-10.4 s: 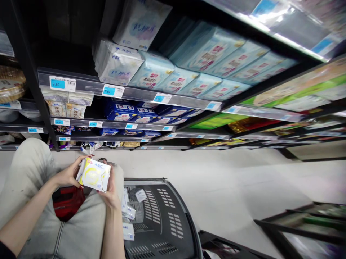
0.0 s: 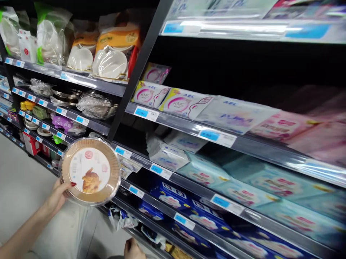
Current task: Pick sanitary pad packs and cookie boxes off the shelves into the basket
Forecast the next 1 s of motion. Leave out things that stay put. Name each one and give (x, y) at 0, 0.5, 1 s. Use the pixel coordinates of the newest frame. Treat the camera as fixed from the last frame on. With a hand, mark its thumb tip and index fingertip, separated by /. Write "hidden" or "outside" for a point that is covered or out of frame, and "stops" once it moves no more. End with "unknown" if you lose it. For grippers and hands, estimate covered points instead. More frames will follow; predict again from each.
round pack of brown air fryer paper liners: (90, 171) (100, 181) (105, 187)
left hand: (74, 181)/(73, 170) (81, 195)/(80, 178) (99, 210)/(97, 187)

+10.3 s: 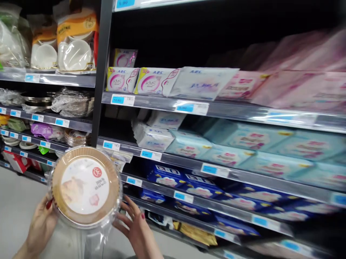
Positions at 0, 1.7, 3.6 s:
round pack of brown air fryer paper liners: (85, 186) (103, 207) (96, 210)
left hand: (54, 200)/(54, 194) (80, 221)/(77, 204) unknown
right hand: (138, 215)/(124, 203) (124, 229)/(122, 207) (90, 238)/(113, 207)

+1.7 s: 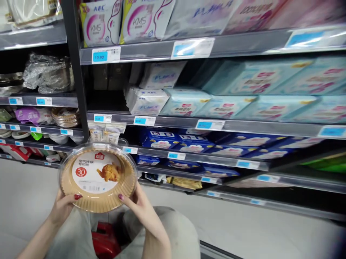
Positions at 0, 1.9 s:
round pack of brown air fryer paper liners: (98, 176) (88, 180)
right hand: (118, 191)/(117, 173) (86, 204)/(104, 175)

